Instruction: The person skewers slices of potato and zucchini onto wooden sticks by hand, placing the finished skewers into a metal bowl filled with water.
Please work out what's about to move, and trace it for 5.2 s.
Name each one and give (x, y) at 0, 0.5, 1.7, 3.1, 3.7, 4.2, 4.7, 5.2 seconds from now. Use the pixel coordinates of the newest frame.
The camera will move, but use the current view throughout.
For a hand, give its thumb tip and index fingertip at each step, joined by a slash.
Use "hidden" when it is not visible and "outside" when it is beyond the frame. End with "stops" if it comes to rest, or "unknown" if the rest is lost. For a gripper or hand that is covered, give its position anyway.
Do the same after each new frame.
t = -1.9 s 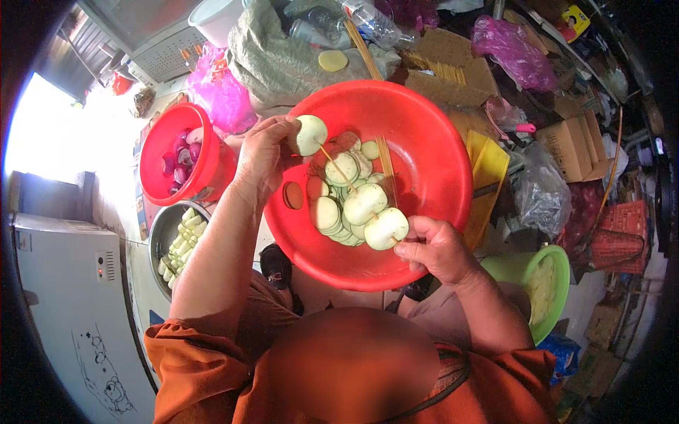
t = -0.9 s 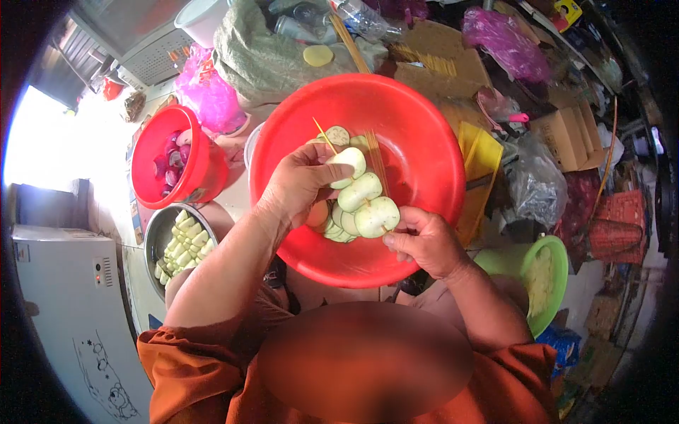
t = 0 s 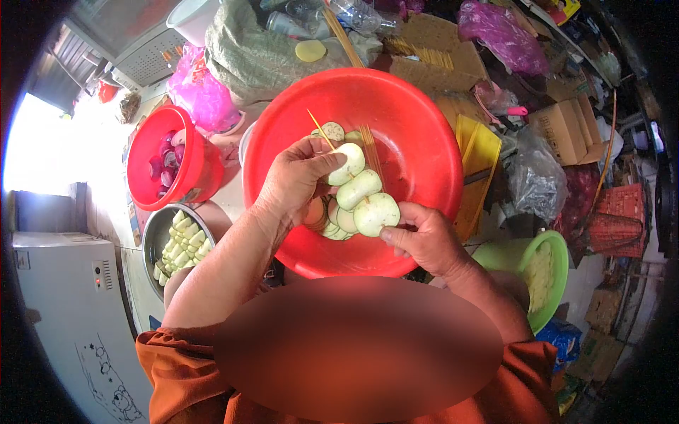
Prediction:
wooden skewer with zucchini slices: (359, 188) (375, 174) (342, 195) (340, 192) (329, 197) (335, 192) (337, 192) (341, 184)
round zucchini slice: (345, 163) (362, 148) (325, 177) (329, 181) (317, 187) (325, 183) (328, 184) (334, 174)
round zucchini slice: hidden (323, 158) (297, 135) (316, 161) (300, 167) (309, 162) (314, 163) (322, 156)
round zucchini slice: hidden hidden hidden hidden (273, 128) (295, 133) (306, 140) (317, 134)
left hand: (339, 152)/(337, 150) (316, 154)/(313, 144) (277, 121)/(284, 118) (287, 153)/(285, 153) (256, 122)/(260, 115) (272, 124)/(279, 120) (287, 130)/(298, 134) (311, 136)/(304, 130)
right hand: (384, 233)/(379, 222) (398, 218)/(393, 210) (380, 239)/(376, 232) (382, 241)/(376, 234) (377, 246)/(371, 239) (380, 243)/(375, 236) (378, 244)/(374, 235) (382, 237)/(377, 229)

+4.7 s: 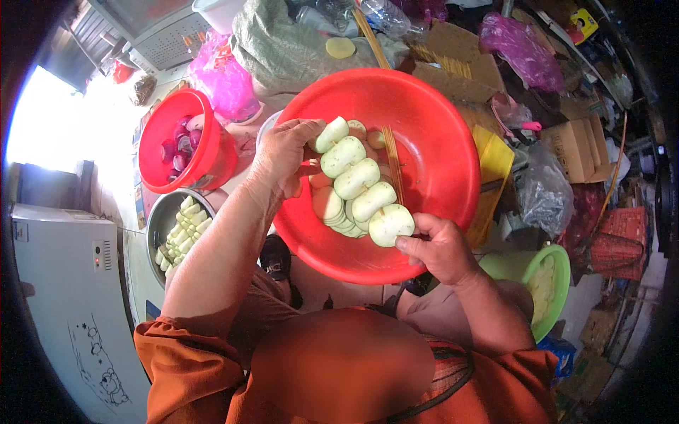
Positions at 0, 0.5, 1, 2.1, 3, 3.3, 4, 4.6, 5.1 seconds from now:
wooden skewer with zucchini slices: (363, 188) (369, 179) (404, 155) (406, 160) stops
round zucchini slice: (356, 178) (363, 169) (400, 146) (404, 155) stops
round zucchini slice: (343, 157) (351, 151) (393, 134) (398, 141) stops
round zucchini slice: (331, 135) (343, 129) (387, 122) (392, 129) stops
thin wooden skewer: hidden hidden hidden hidden (387, 193) (403, 168) (381, 175) stops
large round zucchini slice: hidden hidden hidden hidden hidden (348, 155) (348, 133) (349, 141) (361, 148)
left hand: (318, 122)/(327, 127) (343, 129)/(333, 123) (344, 139)/(335, 134) (333, 149)/(330, 142) (387, 148)/(391, 162) (344, 146)/(341, 133) (336, 128)/(333, 127) (333, 122)/(339, 120) (351, 124)/(356, 130)
right hand: (399, 242)/(395, 233) (404, 235)/(398, 227) (425, 197)/(422, 192) (405, 218)/(413, 213) (394, 228)/(391, 230) (422, 205)/(414, 192) (413, 219)/(406, 206) (414, 219)/(412, 215) (413, 220)/(412, 215)

